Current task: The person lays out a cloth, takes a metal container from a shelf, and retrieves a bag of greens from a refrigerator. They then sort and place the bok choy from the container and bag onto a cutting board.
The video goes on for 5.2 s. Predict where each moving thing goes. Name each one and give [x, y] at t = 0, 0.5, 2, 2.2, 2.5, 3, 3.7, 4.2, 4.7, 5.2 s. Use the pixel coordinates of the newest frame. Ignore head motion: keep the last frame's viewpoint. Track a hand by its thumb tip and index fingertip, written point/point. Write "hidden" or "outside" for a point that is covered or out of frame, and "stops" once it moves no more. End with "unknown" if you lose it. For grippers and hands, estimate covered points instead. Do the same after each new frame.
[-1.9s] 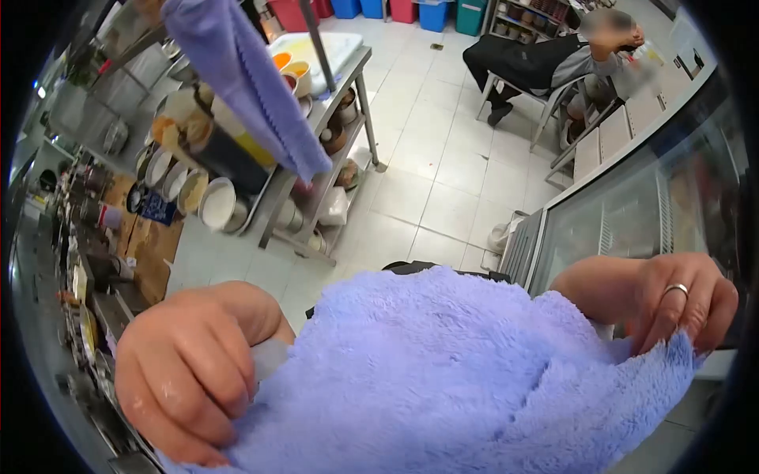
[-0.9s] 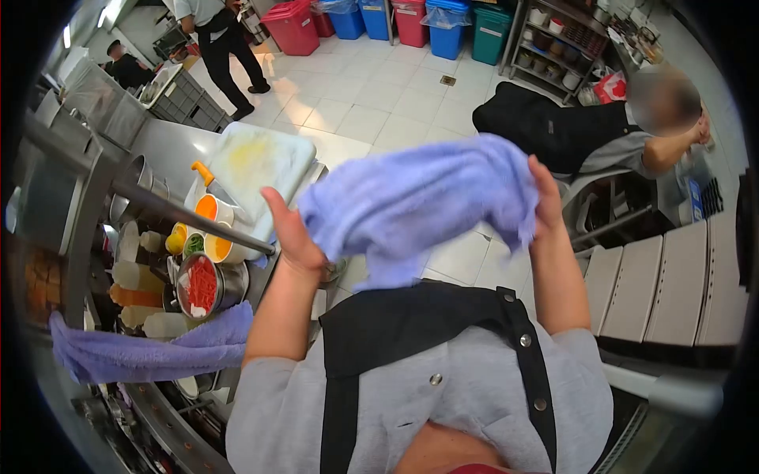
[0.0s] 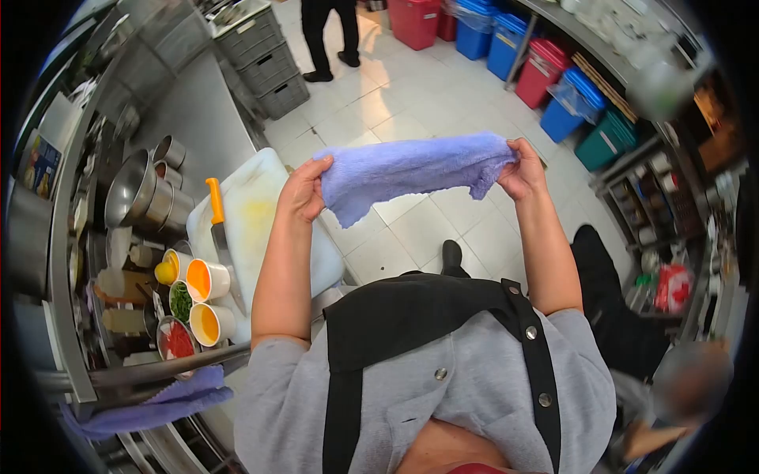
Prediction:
purple cloth: [415, 168] [404, 72] [234, 56] [232, 64] [205, 85] [216, 126] [214, 127] [220, 141] [217, 146] [208, 148]
left hand: [328, 155]/[338, 154] [332, 69]/[330, 70] [207, 89]/[210, 96] [214, 93]/[216, 99] [191, 120]/[190, 125] [244, 148]/[236, 147] [214, 153]/[210, 159] [221, 160]/[220, 174] [218, 157]/[201, 167] [209, 125]/[196, 133]
right hand: [509, 138]/[499, 139] [461, 49]/[451, 42] [237, 34]/[235, 36] [227, 45]/[226, 46] [203, 62]/[201, 65] [228, 92]/[220, 96] [198, 111]/[195, 112] [203, 134]/[199, 139] [216, 142]/[202, 150] [215, 145]/[201, 153]

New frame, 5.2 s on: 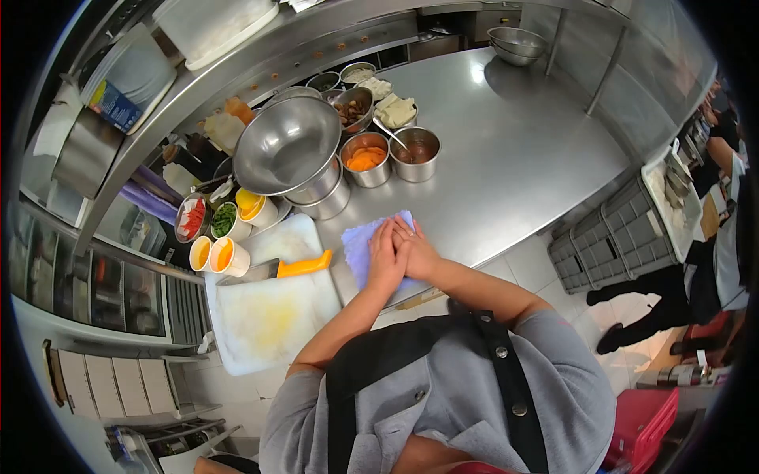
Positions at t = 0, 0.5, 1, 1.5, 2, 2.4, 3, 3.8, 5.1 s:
purple cloth: [377, 246] [362, 265] stops
metal container of white slices: hidden hidden hidden outside outside outside outside outside [618, 129]
left hand: [409, 247]/[400, 224] [392, 268]/[366, 241] unknown
right hand: [391, 252]/[385, 227] [488, 212]/[478, 208] [525, 252]/[519, 245] [531, 390]/[528, 386] [570, 402]/[568, 402] [681, 194]/[681, 178] outside outside [641, 159]/[644, 148]

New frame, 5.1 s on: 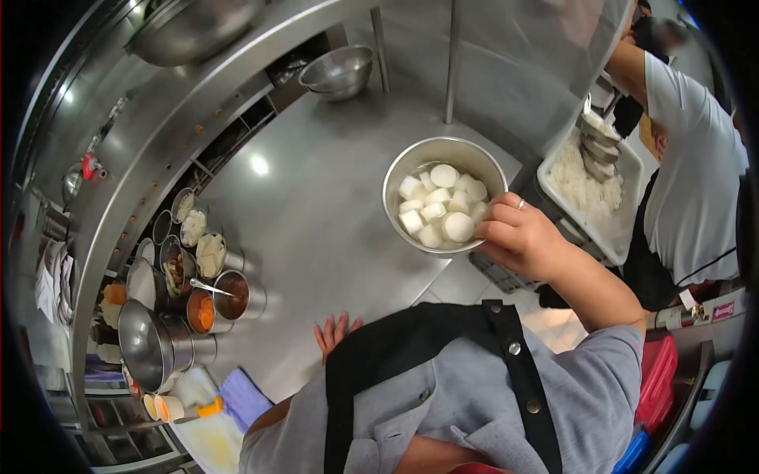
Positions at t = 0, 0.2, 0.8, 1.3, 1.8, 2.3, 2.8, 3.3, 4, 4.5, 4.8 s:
metal container of white slices: [444, 197] [456, 129] outside outside outside hidden hidden hidden hidden hidden hidden
left hand: [362, 339]/[356, 319] [363, 341]/[356, 318] [363, 341]/[359, 319] [353, 333]/[353, 323] [530, 339]/[535, 338] [612, 391]/[617, 390] [659, 353]/[663, 349] [677, 315]/[677, 309] [681, 241]/[679, 237] [680, 194]/[677, 191] [681, 172]/[678, 169]
right hand: [486, 246]/[485, 235] [516, 181]/[521, 154] outside [400, 123]/[369, 106] [562, 379]/[563, 371] [618, 416]/[621, 414] [633, 402]/[636, 394] [670, 342]/[669, 337] [678, 255]/[675, 251] [670, 252]/[669, 252] [678, 200]/[677, 199]

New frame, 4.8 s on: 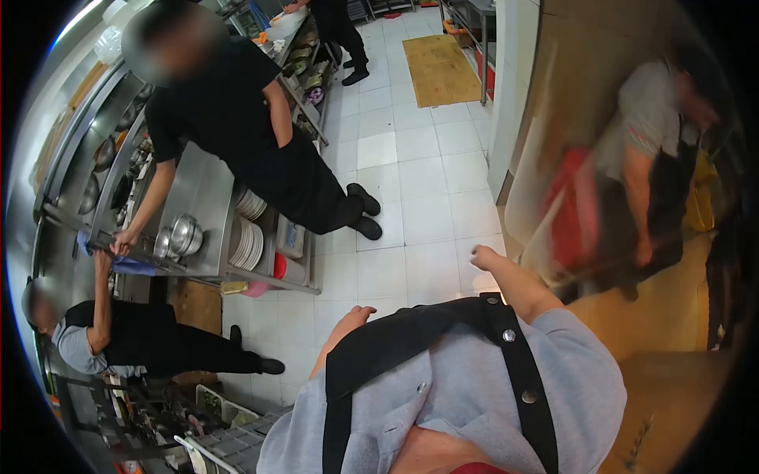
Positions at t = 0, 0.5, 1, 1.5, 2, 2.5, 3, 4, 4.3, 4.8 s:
left hand: [373, 325]/[373, 310] [359, 170]/[360, 164] [375, 90]/[375, 87] [371, 50]/[370, 49] [379, 23]/[380, 22] [374, 11]/[373, 11] outside outside outside outside/[316, 2]
right hand: [472, 263]/[473, 253] [465, 192]/[464, 191] [470, 137]/[470, 138] [441, 77]/[440, 78] [455, 67]/[457, 69] [409, 17]/[410, 19] [434, 34]/[435, 35] [393, 10]/[393, 11] [381, 9]/[382, 10] [328, 9]/[327, 11]

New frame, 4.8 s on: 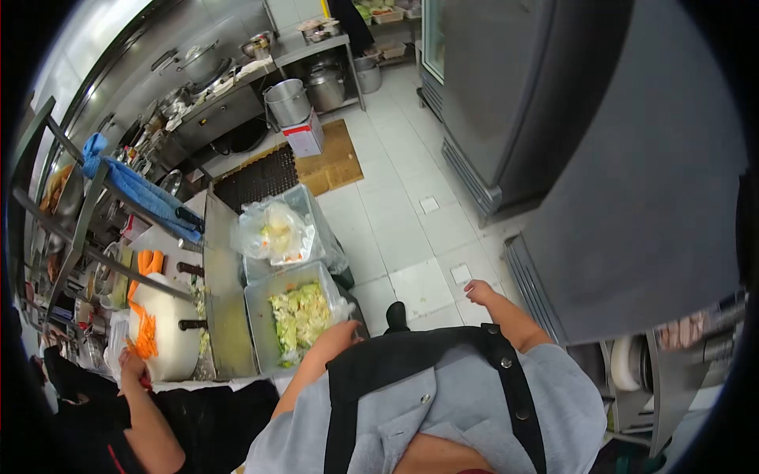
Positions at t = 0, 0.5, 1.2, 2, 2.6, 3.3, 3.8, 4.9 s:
glass refrigerator door: [433, 38] [433, 38] [433, 38] outside outside outside outside outside
left hand: [361, 339]/[359, 324] [337, 232]/[333, 225] [343, 127]/[342, 125] [350, 63]/[351, 63] [365, 41]/[367, 41] [360, 19]/[365, 15] outside outside
right hand: [466, 297]/[465, 292] [475, 253]/[475, 254] [402, 93]/[402, 93] outside outside outside outside outside

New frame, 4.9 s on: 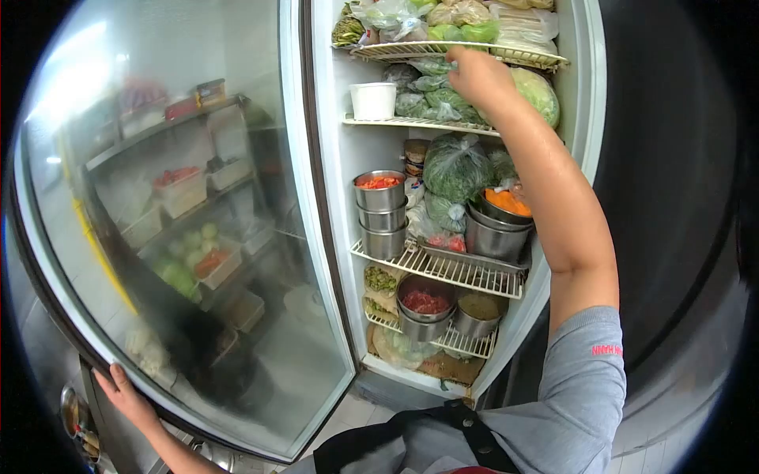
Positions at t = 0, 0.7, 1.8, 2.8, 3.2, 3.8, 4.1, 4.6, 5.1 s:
glass refrigerator door: [178, 219] [195, 187] [213, 139] stops
clear plastic bag of greens: [389, 17] [384, 8] [257, 135] [253, 262] [249, 270] [252, 266] [252, 265] [244, 263] [235, 273]
green bag of bok choy: [412, 3] [412, 3] [412, 3] [396, 8] [394, 4] [392, 6] [383, 6] outside outside
left hand: [109, 365]/[96, 357] [108, 374]/[99, 367] [269, 282]/[204, 231] [268, 271]/[249, 239] [262, 279]/[245, 241] [262, 273]/[245, 237] [265, 279]/[246, 237] [259, 271]/[233, 235] [254, 279]/[235, 243]
right hand: [456, 76]/[451, 62] outside [257, 110]/[254, 112] [414, 4]/outside outside outside outside [396, 5]/outside outside

